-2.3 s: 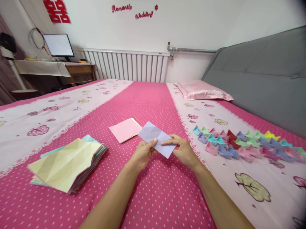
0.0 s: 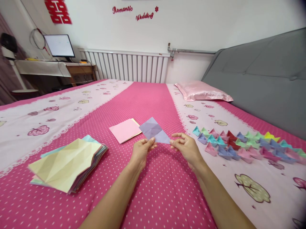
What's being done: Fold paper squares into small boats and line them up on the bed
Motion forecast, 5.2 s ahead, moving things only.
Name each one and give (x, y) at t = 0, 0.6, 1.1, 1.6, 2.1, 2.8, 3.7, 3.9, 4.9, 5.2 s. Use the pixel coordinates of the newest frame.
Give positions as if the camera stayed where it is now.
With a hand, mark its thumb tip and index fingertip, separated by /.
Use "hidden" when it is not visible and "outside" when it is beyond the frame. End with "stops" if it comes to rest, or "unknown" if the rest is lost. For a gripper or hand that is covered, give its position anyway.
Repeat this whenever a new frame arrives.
lavender origami paper: (154, 132) (163, 139) (167, 139) (167, 144) (165, 139) (164, 135) (162, 132) (160, 132) (168, 147) (168, 144)
left hand: (155, 138)/(153, 142) (160, 142)/(159, 146) (160, 140)/(159, 137) (159, 140)/(161, 139) (159, 141)/(161, 135) (160, 141)/(164, 139) (162, 140)/(155, 129) (160, 139)/(159, 140) (162, 141)/(162, 150) (163, 141)/(162, 147)
right hand: (170, 140)/(172, 136) (173, 137)/(173, 132) (171, 143)/(167, 130) (173, 148)/(166, 144) (172, 144)/(166, 139) (170, 144)/(166, 142) (171, 137)/(175, 132) (175, 134)/(174, 129) (173, 135)/(170, 134) (167, 142)/(166, 134)

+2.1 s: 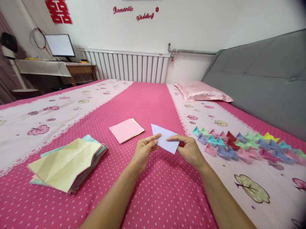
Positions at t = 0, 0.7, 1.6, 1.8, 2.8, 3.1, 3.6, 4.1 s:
lavender origami paper: (165, 139) (164, 135) (162, 133) (160, 133) (168, 147) (168, 144) (171, 150) (166, 146)
left hand: (159, 141)/(161, 135) (160, 141)/(164, 140) (162, 140)/(155, 130) (160, 139)/(159, 140) (162, 141)/(161, 150) (163, 141)/(162, 147) (168, 143)/(172, 138) (164, 143)/(166, 135)
right hand: (171, 144)/(166, 139) (170, 144)/(166, 142) (171, 137)/(175, 132) (175, 135)/(174, 129) (173, 135)/(170, 134) (167, 142)/(166, 134) (170, 143)/(170, 132) (175, 146)/(163, 137)

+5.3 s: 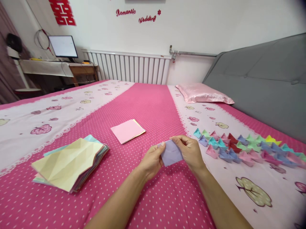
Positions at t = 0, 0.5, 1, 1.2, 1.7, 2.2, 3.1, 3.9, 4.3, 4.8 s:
lavender origami paper: (171, 153) (162, 142) (164, 142) (164, 142) (164, 142) (165, 144) (164, 143) (165, 143) (165, 144) (167, 145)
left hand: (167, 142)/(174, 145) (154, 136)/(163, 135) (158, 138)/(162, 138) (157, 138)/(161, 138) (157, 139)/(161, 139) (159, 140)/(164, 141) (157, 139)/(160, 139) (159, 140)/(163, 141) (159, 140)/(163, 142) (161, 140)/(165, 144)
right hand: (174, 138)/(170, 140) (169, 142)/(167, 141) (174, 140)/(170, 135) (169, 155)/(165, 139) (170, 151)/(165, 142) (171, 144)/(166, 140) (167, 156)/(163, 141) (169, 146)/(165, 142) (167, 152)/(164, 142) (169, 147)/(166, 144)

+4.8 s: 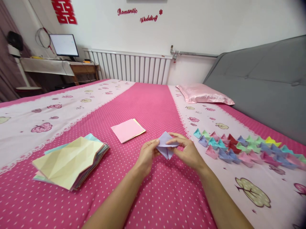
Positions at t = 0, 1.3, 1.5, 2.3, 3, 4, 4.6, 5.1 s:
lavender origami paper: (167, 145) (166, 148) (168, 157) (168, 134) (168, 143) (168, 145) (168, 146) (162, 150)
left hand: (161, 140)/(165, 143) (162, 139)/(164, 150) (169, 145)/(168, 154) (164, 141)/(165, 143) (160, 148)/(165, 139) (164, 141)/(166, 137) (163, 140)/(165, 136) (161, 141)/(162, 145)
right hand: (169, 146)/(166, 144) (172, 143)/(171, 134) (170, 150)/(167, 141) (171, 140)/(171, 140) (178, 145)/(173, 135) (170, 142)/(175, 143) (177, 139)/(173, 139) (174, 153)/(164, 141)

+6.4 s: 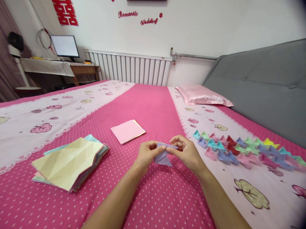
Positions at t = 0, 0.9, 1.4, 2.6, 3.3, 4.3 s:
lavender origami paper: (164, 154) (171, 150) (166, 139) (164, 146) (164, 148) (167, 145)
right hand: (167, 148)/(171, 143) (176, 136)/(175, 133) (172, 142)/(175, 133) (172, 145)/(168, 145) (175, 147)/(173, 145) (175, 149)/(171, 147)

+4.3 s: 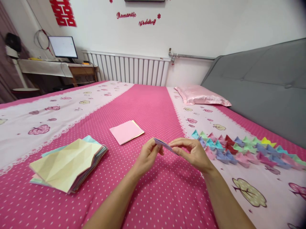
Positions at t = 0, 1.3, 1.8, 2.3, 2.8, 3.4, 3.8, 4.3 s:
lavender origami paper: (165, 146) (170, 148) (169, 149) (166, 144) (166, 142) (168, 147) (170, 149) (170, 150)
left hand: (161, 144)/(165, 148) (167, 151)/(175, 139) (166, 150)/(169, 141) (162, 147)/(166, 137) (170, 149)/(164, 137) (173, 153)/(171, 157) (175, 156)/(172, 158) (175, 157)/(172, 160)
right hand: (173, 149)/(169, 147) (169, 146)/(165, 144) (171, 146)/(166, 141) (172, 143)/(169, 134) (168, 143)/(168, 136) (168, 145)/(167, 146) (171, 141)/(170, 145) (170, 141)/(170, 146)

